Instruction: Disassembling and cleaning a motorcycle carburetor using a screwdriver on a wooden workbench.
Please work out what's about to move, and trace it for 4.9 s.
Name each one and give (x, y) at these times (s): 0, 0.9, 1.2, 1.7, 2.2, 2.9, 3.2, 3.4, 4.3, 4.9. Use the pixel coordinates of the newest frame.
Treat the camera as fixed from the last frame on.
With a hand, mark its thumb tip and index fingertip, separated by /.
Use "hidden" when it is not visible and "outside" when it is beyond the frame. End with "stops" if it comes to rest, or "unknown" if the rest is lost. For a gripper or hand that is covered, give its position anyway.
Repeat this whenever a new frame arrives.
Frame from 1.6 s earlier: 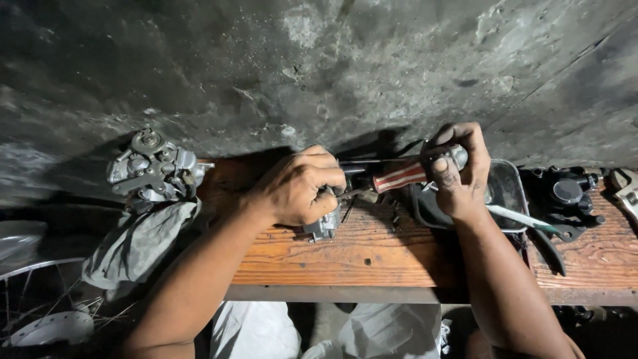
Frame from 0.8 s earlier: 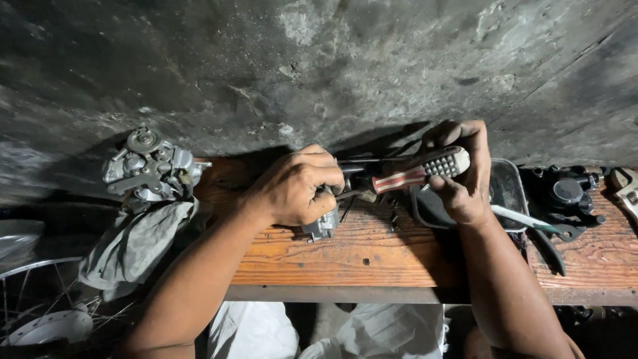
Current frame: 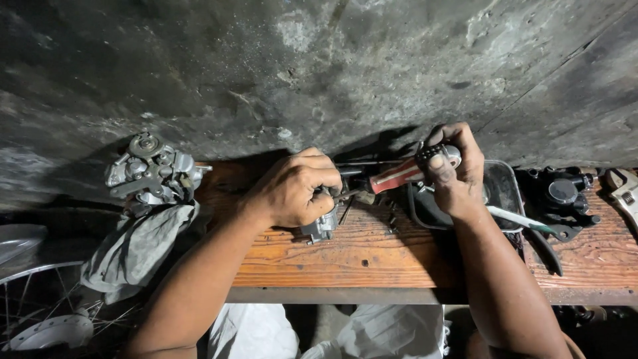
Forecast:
right hand: (436, 161)/(432, 144) (424, 178)/(438, 143) (431, 168)/(429, 150) (439, 153)/(429, 146) (434, 162)/(433, 135) (441, 160)/(433, 138) (422, 176)/(442, 136) (435, 172)/(439, 136) (434, 163)/(445, 134) (423, 159)/(430, 141)

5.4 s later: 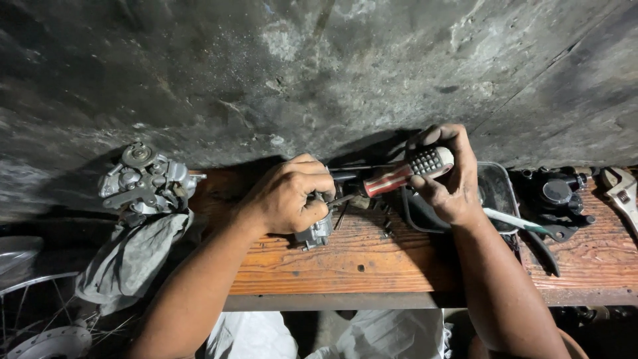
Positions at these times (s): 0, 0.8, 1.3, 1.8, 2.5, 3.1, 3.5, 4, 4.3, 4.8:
right hand: (412, 180)/(428, 141) (413, 157)/(417, 141) (417, 161)/(423, 140) (419, 166)/(426, 141) (416, 167)/(425, 144) (424, 161)/(420, 146) (428, 161)/(423, 138) (429, 165)/(427, 137) (419, 187)/(432, 144) (422, 185)/(432, 148)

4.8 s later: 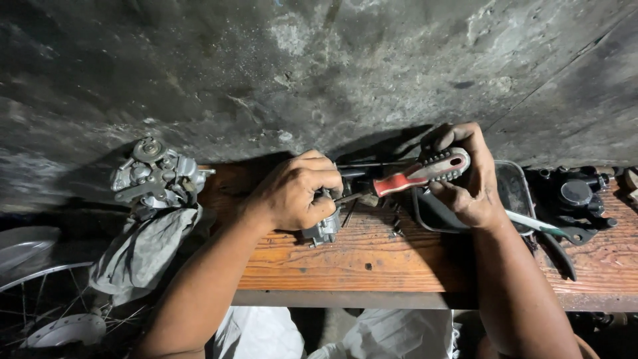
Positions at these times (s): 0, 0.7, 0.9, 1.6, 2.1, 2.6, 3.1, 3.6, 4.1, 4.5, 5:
right hand: (433, 184)/(444, 146) (436, 171)/(435, 139) (431, 173)/(445, 140) (430, 176)/(441, 134) (432, 177)/(440, 138) (430, 181)/(440, 142) (433, 181)/(448, 138) (430, 181)/(449, 136) (434, 176)/(449, 138) (440, 160)/(442, 137) (434, 169)/(440, 144)

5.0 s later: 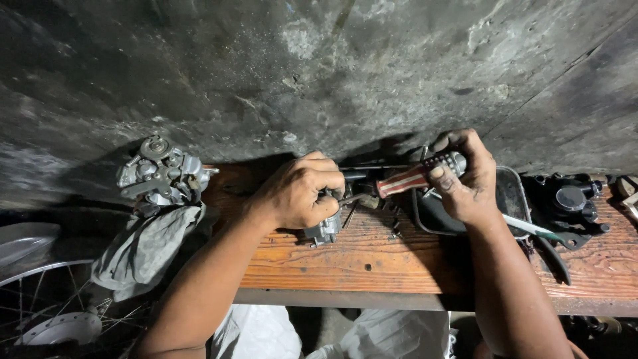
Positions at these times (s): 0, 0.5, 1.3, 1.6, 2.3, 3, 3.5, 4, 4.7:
red and white handled screwdriver: (404, 182) (403, 179) (403, 182) (402, 181) (406, 184) (419, 183) (395, 167) (381, 162) (395, 178)
right hand: (434, 171)/(440, 149) (435, 170)/(438, 148) (425, 192)/(435, 142) (436, 173)/(440, 146) (432, 193)/(444, 151) (439, 194)/(446, 160) (416, 178)/(432, 152) (395, 172)/(412, 152) (411, 186)/(429, 166)

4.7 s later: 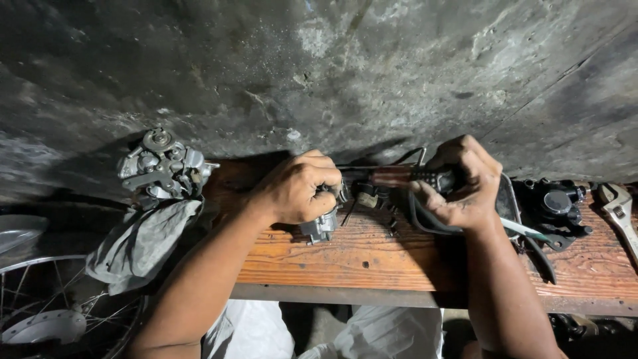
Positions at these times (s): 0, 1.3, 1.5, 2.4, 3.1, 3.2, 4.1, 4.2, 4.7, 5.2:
red and white handled screwdriver: (397, 177) (358, 186) stops
left hand: (330, 195)/(329, 198) (330, 199)/(326, 201) (329, 197)/(326, 200) (325, 199)/(336, 194) (328, 201)/(345, 178) (329, 200)/(343, 179) (327, 203)/(338, 186) (328, 204)/(338, 186) (327, 205)/(339, 187) (338, 214)/(342, 185)
right hand: (413, 183)/(430, 165) (341, 216)/(345, 211) (340, 213)/(341, 207) (341, 209)/(343, 202) (341, 211)/(343, 197) (340, 216)/(343, 200) (355, 209)/(361, 207) (355, 207)/(358, 205) (362, 202)/(361, 198) (382, 196)/(384, 183)

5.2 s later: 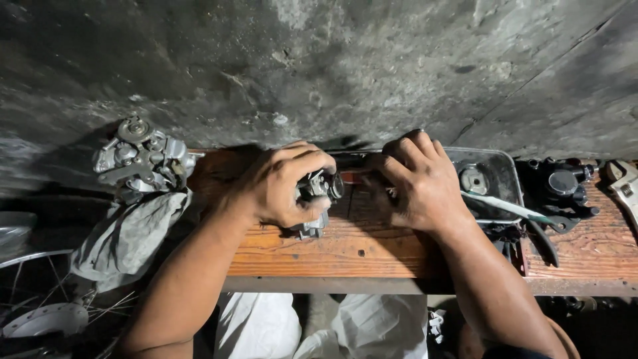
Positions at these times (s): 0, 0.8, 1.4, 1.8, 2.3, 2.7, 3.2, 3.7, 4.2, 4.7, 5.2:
red and white handled screwdriver: (361, 177) (376, 174) (410, 170) (397, 177) stops
left hand: (329, 203)/(333, 172) (322, 190)/(332, 160) (324, 195)/(323, 165) (322, 198)/(324, 166) (322, 201)/(326, 168) (322, 199)/(325, 166) (320, 198)/(325, 165) (322, 199)/(324, 167) (322, 197)/(321, 163) (321, 198)/(324, 163) (326, 202)/(320, 169)
right hand: (376, 182)/(378, 168) (390, 203)/(406, 167) (438, 178)/(466, 148) (419, 182)/(443, 153) (416, 179)/(440, 154) (419, 180)/(439, 154) (418, 181)/(438, 155) (414, 177)/(436, 152) (421, 184)/(442, 152) (424, 185)/(450, 144) (426, 182)/(442, 145)

